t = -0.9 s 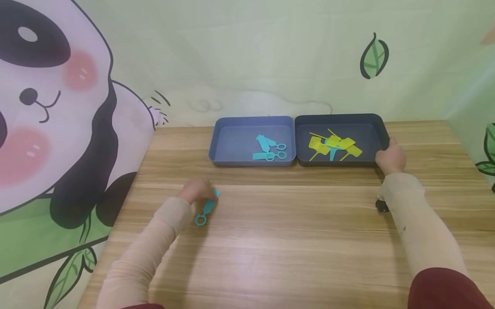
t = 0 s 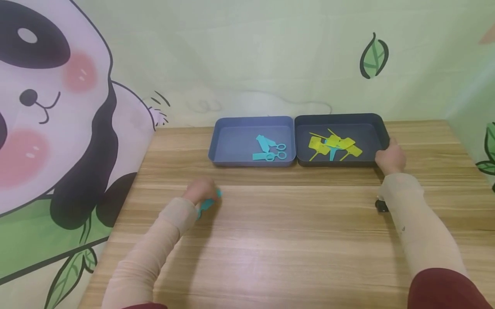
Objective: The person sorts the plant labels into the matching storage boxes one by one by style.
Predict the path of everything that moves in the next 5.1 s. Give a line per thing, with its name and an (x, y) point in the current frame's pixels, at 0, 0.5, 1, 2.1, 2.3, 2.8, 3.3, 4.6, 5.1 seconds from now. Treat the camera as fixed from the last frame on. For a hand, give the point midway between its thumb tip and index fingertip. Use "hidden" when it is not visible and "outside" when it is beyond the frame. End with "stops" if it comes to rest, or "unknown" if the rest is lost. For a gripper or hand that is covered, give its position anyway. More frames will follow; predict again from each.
teal plant label with ring: (207, 204) (207, 204) (208, 205) (242, 161) (240, 150) (240, 141) (246, 141) (247, 149) (247, 151)
left hand: (215, 194) (215, 195) (216, 193) (227, 160) (226, 152) (227, 142) (232, 142) (231, 151) (230, 156)

